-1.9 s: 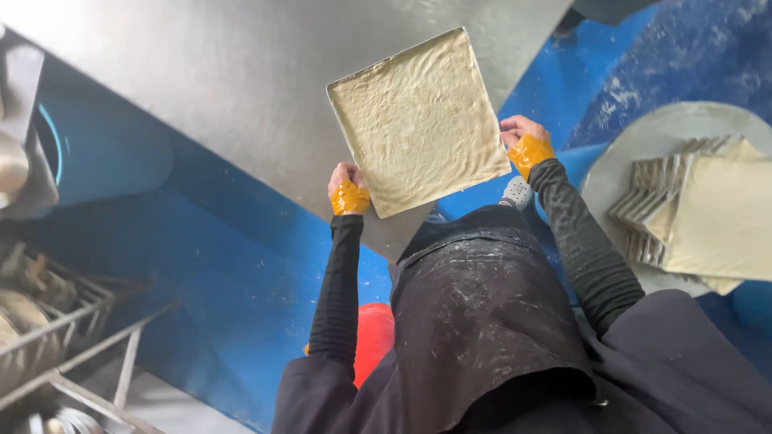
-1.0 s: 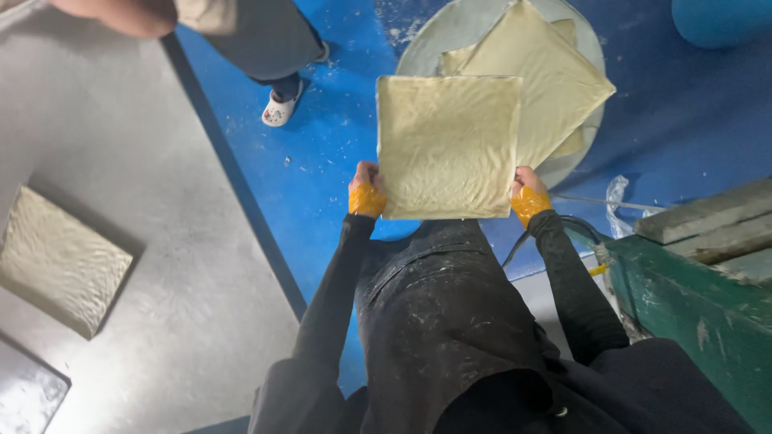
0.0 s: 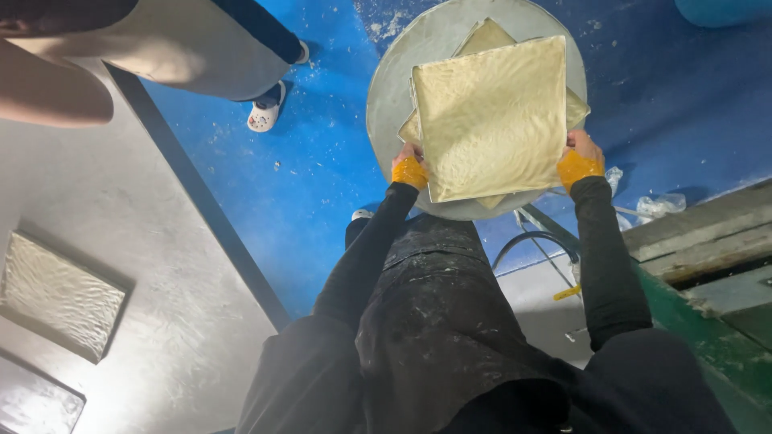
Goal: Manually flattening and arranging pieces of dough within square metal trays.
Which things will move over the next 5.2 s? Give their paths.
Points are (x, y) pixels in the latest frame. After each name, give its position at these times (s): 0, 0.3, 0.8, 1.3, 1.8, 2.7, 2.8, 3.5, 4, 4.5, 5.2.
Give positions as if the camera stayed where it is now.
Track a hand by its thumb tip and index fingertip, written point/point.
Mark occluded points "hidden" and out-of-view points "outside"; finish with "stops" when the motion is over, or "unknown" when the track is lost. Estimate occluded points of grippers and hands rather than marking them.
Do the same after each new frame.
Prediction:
square metal tray of dough: (492, 121) (492, 119) (491, 116) (493, 115) (489, 114) (457, 122) stops
square metal tray of dough: (60, 297) (60, 297) (60, 297) (60, 297) (60, 297) (60, 297) (60, 297) (60, 297) (60, 297) (60, 297) (89, 311)
left hand: (421, 157)/(419, 152) (423, 155)/(422, 151) (426, 156)/(425, 153) (429, 154)/(427, 150) (429, 156)/(427, 152) (426, 206)/(421, 196) (420, 210)/(415, 200) (352, 292)/(350, 279) (296, 364)/(294, 349) (268, 388)/(265, 380) (265, 381)/(264, 377)
right hand: (567, 147)/(569, 135) (568, 142)/(568, 131) (568, 139)/(569, 130) (570, 132)/(572, 127) (568, 133)/(569, 123) (567, 166)/(565, 162) (566, 170)/(565, 165) (502, 243)/(503, 235) (409, 272)/(408, 263) (145, 327)/(137, 327) (156, 322)/(152, 322)

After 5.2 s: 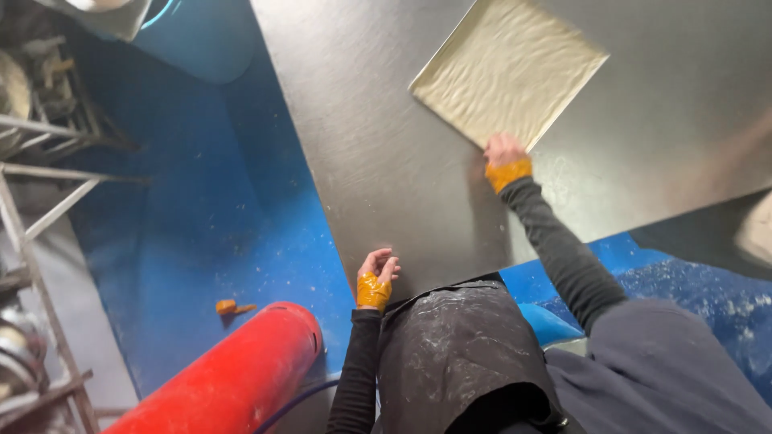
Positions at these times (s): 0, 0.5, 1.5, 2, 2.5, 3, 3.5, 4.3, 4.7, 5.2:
square metal tray of dough: (509, 70) (483, 235) (483, 229) (456, 229) (455, 222) (451, 221) (450, 220) (454, 228) (450, 218) (447, 217)
left hand: (393, 260)/(390, 251) (407, 259)/(401, 253) (407, 267)/(401, 265) (375, 223)/(369, 213) (369, 216)/(369, 213) stops
right hand: (486, 151)/(489, 150) (463, 299)/(464, 260) (412, 231)/(430, 187) (394, 291)/(385, 242) (420, 269)/(431, 223) (416, 288)/(421, 241) (384, 277)/(383, 230) (422, 287)/(430, 236) (423, 297)/(420, 253) (441, 315)/(425, 275)

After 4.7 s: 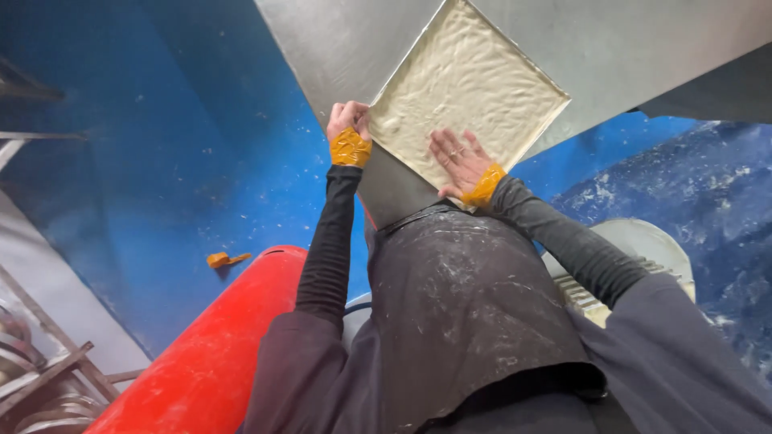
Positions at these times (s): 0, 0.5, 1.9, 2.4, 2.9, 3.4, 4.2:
square metal tray of dough: (464, 100) (462, 98) (493, 56) (492, 65) (501, 159) (587, 284) (644, 339)
left hand: (365, 112)/(365, 107) (362, 113)/(363, 106) (440, 155)/(430, 158) (409, 93)/(404, 91) (426, 136)/(427, 130) (589, 226)/(593, 224) (667, 284)/(669, 285)
right hand: (442, 197)/(433, 148) (465, 213)/(443, 172) (436, 55)/outside (581, 47)/(579, 41) (563, 192)/(563, 191) (581, 341)/(580, 341) (621, 385)/(616, 380)

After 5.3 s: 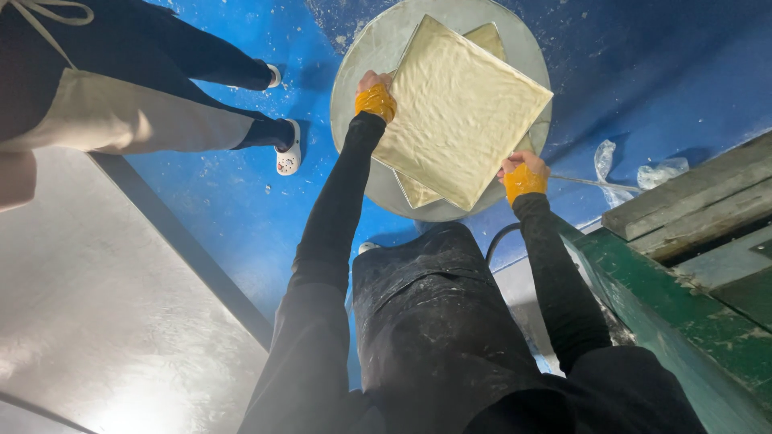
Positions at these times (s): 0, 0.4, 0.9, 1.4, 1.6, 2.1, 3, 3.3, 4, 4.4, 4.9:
square metal tray of dough: (458, 111) (459, 110) (459, 112) (441, 113) stops
square metal tray of rippled dough: hidden hidden hidden hidden hidden hidden hidden hidden hidden outside (45, 304)
left hand: (386, 86)/(384, 82) (383, 86)/(386, 81) (383, 86)/(387, 82) (340, 183)/(334, 172) (325, 246)/(320, 236) (288, 335)/(286, 324) (255, 386)/(253, 374) (245, 416)/(241, 406) (211, 402)/(200, 402) (186, 388)/(190, 398) (156, 387)/(163, 390)
right hand: (505, 160)/(507, 158) (507, 157)/(510, 156) (504, 160)/(508, 159) (491, 209)/(495, 209) (467, 232)/(472, 231) (401, 300)/(406, 292) (348, 321)/(351, 311) (291, 342)/(290, 332) (126, 329)/(127, 325) outside outside

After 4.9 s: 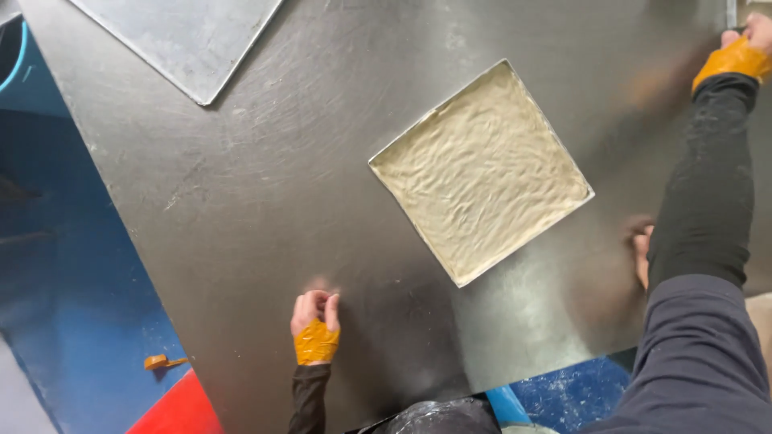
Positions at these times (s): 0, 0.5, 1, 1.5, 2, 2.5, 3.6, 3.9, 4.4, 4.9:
square metal tray of rippled dough: (480, 172) (477, 170) (408, 211) (312, 283) (260, 319) (252, 342) (189, 235) (192, 248) stops
stack of square dough trays: (750, 12) outside (722, 26) (583, 132) (486, 233) stops
square metal tray of smooth dough: hidden hidden (751, 10) (604, 119) (501, 234) (501, 234) (515, 238) (409, 300) (312, 349) (317, 357)
left hand: (333, 294)/(326, 299) (432, 240)/(425, 249) (351, 266)/(345, 270) (268, 335)/(261, 339) (227, 368)/(219, 372) (242, 390)/(234, 393) (176, 288)/(160, 287) (218, 343)/(215, 338) (215, 354)/(213, 345) (233, 345)/(235, 343)
right hand: (758, 17)/(752, 17) (750, 12)/outside (633, 80)/(633, 84) (509, 206)/(516, 209) (357, 343)/(361, 323) (226, 292)/(245, 247) (496, 319)/(484, 315) (462, 386)/(456, 376) (391, 354)/(397, 336) (249, 414)/(236, 370)

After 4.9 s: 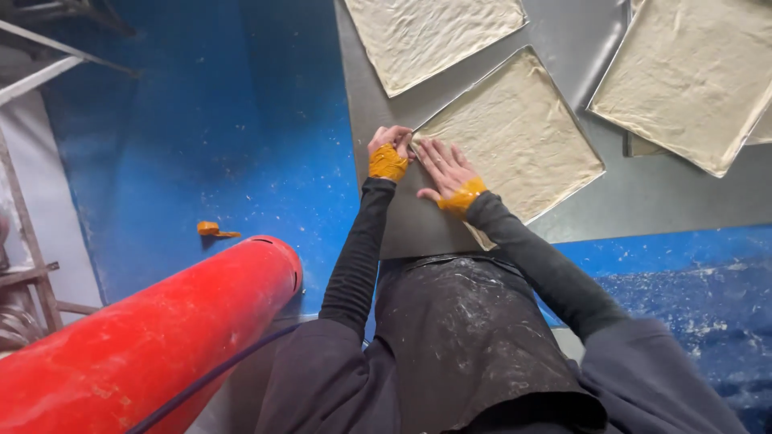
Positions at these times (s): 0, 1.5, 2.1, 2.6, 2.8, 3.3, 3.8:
square metal tray of smooth dough: (507, 147) (511, 155) (510, 158) (491, 154) (494, 153) (493, 154) (494, 148)
left hand: (409, 134)/(410, 133) (429, 189)/(419, 191) (431, 199)/(419, 200) (395, 166)/(393, 163) (398, 167)/(395, 168) (400, 173)/(394, 169) (400, 174)/(394, 172)
right hand: (418, 195)/(422, 147) (431, 194)/(437, 155) (427, 163)/(447, 117) (414, 226)/(406, 179) (405, 217)/(404, 171) (415, 166)/(434, 122) (431, 137)/(453, 90)

